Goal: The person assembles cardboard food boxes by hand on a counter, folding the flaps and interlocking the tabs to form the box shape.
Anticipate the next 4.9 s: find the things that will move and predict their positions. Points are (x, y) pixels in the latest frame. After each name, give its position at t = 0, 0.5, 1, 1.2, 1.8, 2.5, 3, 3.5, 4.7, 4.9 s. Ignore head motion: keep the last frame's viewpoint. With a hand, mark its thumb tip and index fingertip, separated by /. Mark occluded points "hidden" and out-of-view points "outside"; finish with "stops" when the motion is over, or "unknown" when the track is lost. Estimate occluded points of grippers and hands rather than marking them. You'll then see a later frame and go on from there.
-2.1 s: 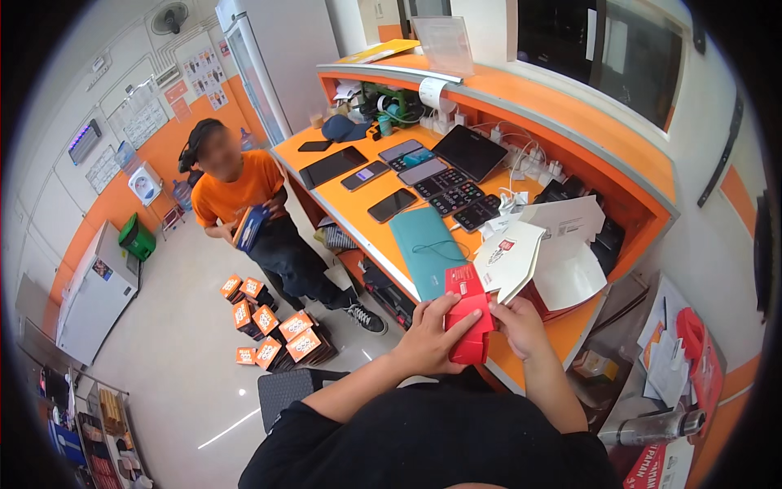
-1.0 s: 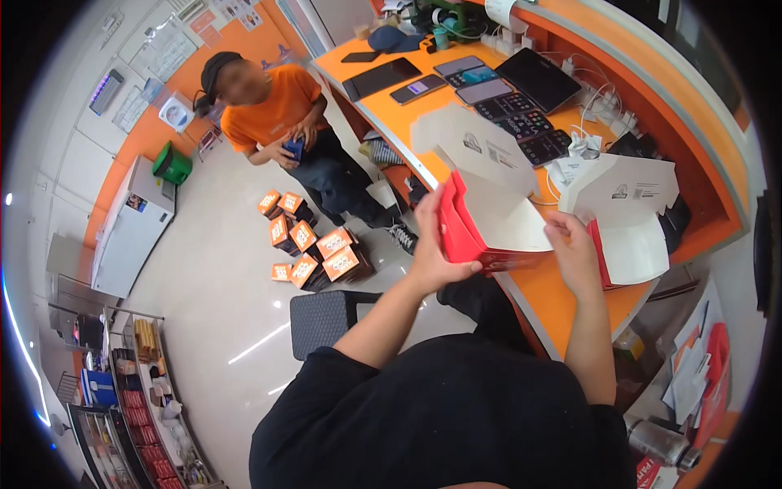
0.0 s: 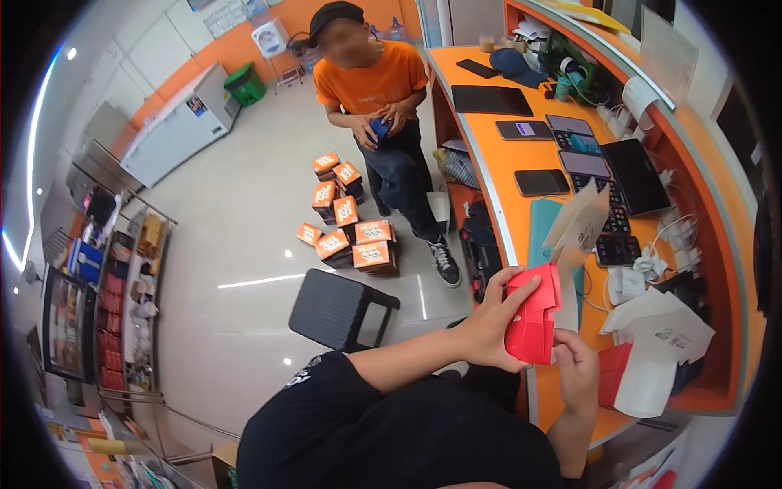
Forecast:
red and white cardboard food box: (530, 320) (520, 337) (549, 331) (541, 333) (596, 309) (584, 354) (563, 343) (566, 348) (578, 319) (558, 325)
red and white cardboard food box: (556, 281) (547, 304) (564, 301) (561, 310) (624, 306) (618, 351) (596, 342) (593, 346) (593, 357) (579, 378)
left hand: (522, 362)/(534, 273) (517, 375)/(525, 296) (536, 371)/(558, 293) (527, 372)/(555, 298) (576, 351)/(623, 277) (558, 389)/(611, 320) (549, 377)/(577, 299) (536, 375)/(576, 303) (547, 375)/(577, 299) (535, 381)/(568, 324)
right hand: (556, 340)/(551, 328) (526, 356)/(527, 352) (566, 341)/(556, 343) (569, 342)/(560, 343) (620, 323)/(611, 312) (612, 352)/(607, 352) (596, 345)/(588, 339) (605, 356)/(601, 347) (602, 347)/(599, 347) (599, 356)/(593, 357)

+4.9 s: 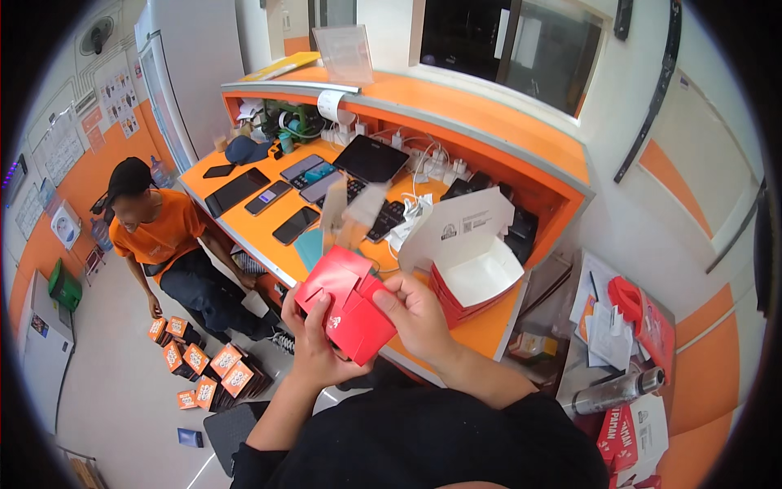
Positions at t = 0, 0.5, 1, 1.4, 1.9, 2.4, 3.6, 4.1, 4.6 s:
red and white cardboard food box: (335, 300) (309, 296) (321, 299) (340, 291) (354, 287) (375, 291) (374, 290) (366, 289) (355, 285)
red and white cardboard food box: (364, 312) (376, 223) (507, 263) (488, 253) (474, 248) (474, 248) (476, 244) (482, 248) (423, 305)
left hand: (373, 347)/(328, 291) (351, 326)/(282, 283) (351, 344)/(282, 298) (336, 326)/(286, 297) (341, 314)/(330, 298) (356, 330)/(359, 322) (364, 332)/(357, 309) (328, 308)/(318, 292) (331, 303)/(335, 299)
right hand: (377, 289)/(377, 294) (431, 192)/(421, 199) (539, 270)/(543, 269) (460, 260)/(468, 264) (373, 333)/(371, 311) (384, 344)/(389, 338) (455, 273)/(463, 264) (529, 246)/(531, 248) (461, 273)/(458, 269)

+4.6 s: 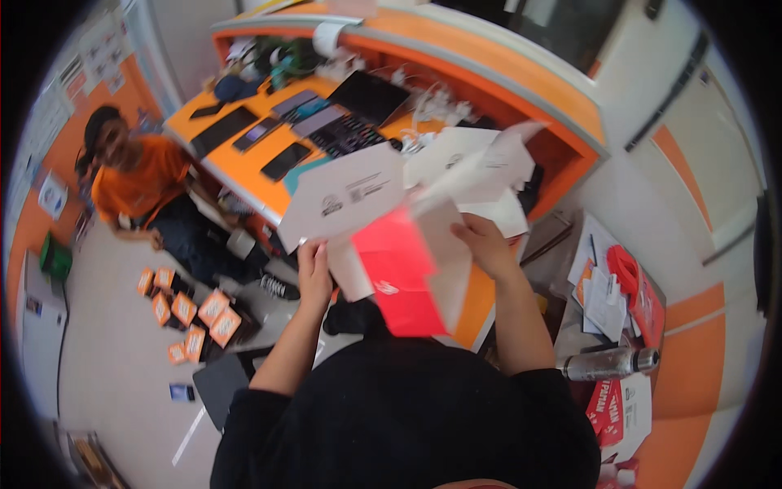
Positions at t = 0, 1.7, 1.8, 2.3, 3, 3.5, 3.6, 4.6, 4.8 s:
red and white cardboard food box: (348, 226) (333, 197) (349, 201) (344, 240) (359, 248) (379, 250) (373, 245) (369, 263) (360, 260)
red and white cardboard food box: (422, 251) (384, 224) (386, 235) (379, 212) (388, 218) (398, 215) (403, 208) (387, 235) (379, 240)
left hand: (322, 245)/(326, 240) (339, 239)/(330, 225) (341, 238)/(331, 229) (347, 242)/(329, 233) (378, 284)/(367, 253) (378, 266)/(396, 244) (377, 267)/(395, 245) (369, 283)/(403, 275) (370, 288)/(401, 282)
right hand: (464, 220)/(460, 216) (356, 279)/(367, 266) (353, 277)/(361, 271) (361, 263)/(369, 261) (380, 226)/(385, 226) (402, 206)/(403, 205) (412, 194)/(410, 194) (391, 229)/(398, 225) (388, 237)/(396, 233)

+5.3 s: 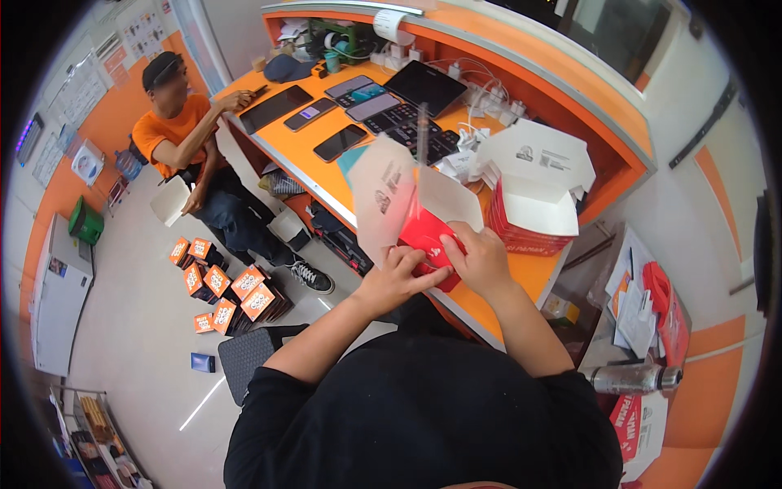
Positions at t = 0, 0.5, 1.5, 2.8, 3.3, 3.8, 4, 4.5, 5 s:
red and white cardboard food box: (409, 238) (407, 241) (433, 236) (410, 251) (449, 233) (589, 230) (610, 269) (569, 246) (502, 250)
red and white cardboard food box: (437, 220) (431, 220) (444, 219) (406, 209) (440, 190) (608, 202) (628, 257) (591, 225) (516, 225)
stack of nested red and white food boxes: (535, 214) (535, 214) (535, 214) (535, 214) (535, 214) (535, 214) (532, 216) (491, 250) (461, 257)
left hand: (416, 275)/(445, 270) (415, 275)/(448, 273) (408, 283)/(433, 278) (372, 301)/(317, 234) (430, 270)/(385, 207) (521, 230)/(547, 235) (477, 216)/(500, 208) (482, 289)/(496, 281) (475, 290)/(488, 280)
right hand: (443, 235)/(448, 229) (445, 239)/(441, 222) (424, 267)/(413, 238) (528, 212)/(474, 168) (524, 297)/(562, 208) (574, 269)/(591, 267) (611, 285)/(621, 289) (609, 270)/(607, 272) (517, 256)/(531, 258)

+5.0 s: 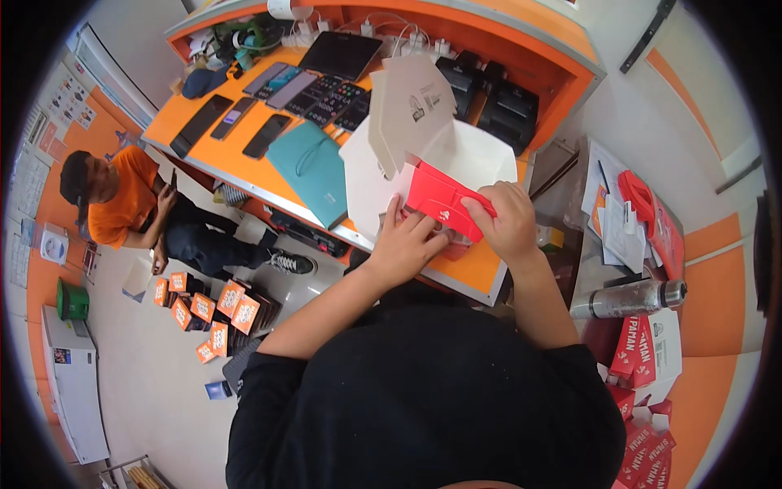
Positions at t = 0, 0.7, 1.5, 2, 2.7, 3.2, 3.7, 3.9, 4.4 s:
red and white cardboard food box: (455, 165) (458, 166) (454, 157) (453, 164) (446, 169) (462, 174) (469, 176) (472, 173) (494, 144)
stack of nested red and white food boxes: (409, 214) (414, 225) (415, 212) (436, 188) (445, 199) (464, 206) (471, 200) (473, 195) (485, 166)
left hand: (435, 244)/(446, 230) (432, 256)/(450, 240) (423, 251)/(437, 234) (384, 229)/(393, 212) (409, 196)/(391, 178) (414, 157)/(409, 163) (421, 185)/(409, 169) (428, 175)/(416, 166) (442, 127)/(436, 126)
right hand: (464, 198)/(481, 195) (454, 214)/(470, 215) (436, 223)/(422, 196) (407, 209)/(400, 200) (504, 160)/(502, 156) (502, 159)/(504, 154) (511, 187)/(509, 166) (520, 194)/(517, 181) (524, 180)/(529, 167)

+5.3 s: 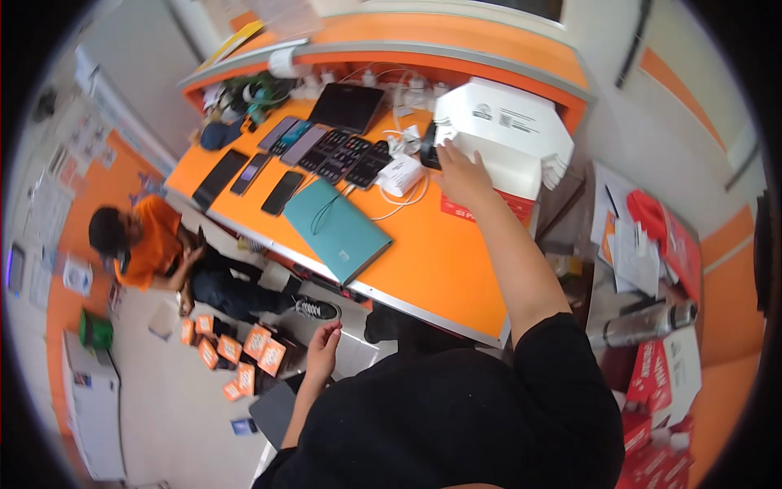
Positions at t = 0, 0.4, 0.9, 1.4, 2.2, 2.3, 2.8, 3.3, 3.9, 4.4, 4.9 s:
red and white cardboard food box: (660, 373) (660, 373) (660, 373) (660, 373) (733, 237) (623, 195) (398, 286) (406, 303) (390, 254) (393, 254) (382, 258)
red and white cardboard food box: hidden hidden hidden (674, 369) (751, 233) (643, 183) (404, 279) (409, 300) (433, 270) (420, 275) (420, 263)
left hand: (338, 329)/(338, 322) (335, 353)/(333, 345) (377, 304)/(380, 295) (404, 293)/(408, 283) (404, 284)/(404, 273) (386, 271)/(395, 259) (355, 286)/(359, 276) (359, 299)/(364, 286) (373, 286)/(375, 281) (379, 302)/(377, 302) (407, 324)/(404, 306)
right hand: (432, 171)/(442, 141) (447, 143)/(464, 122) (508, 154)/(529, 126) (662, 370)/(675, 371) (715, 274)/(721, 274) (621, 268)/(626, 267) (454, 266)/(461, 253) (443, 255)/(437, 242) (459, 230)/(453, 218) (446, 248)/(451, 233) (418, 308)/(423, 304)

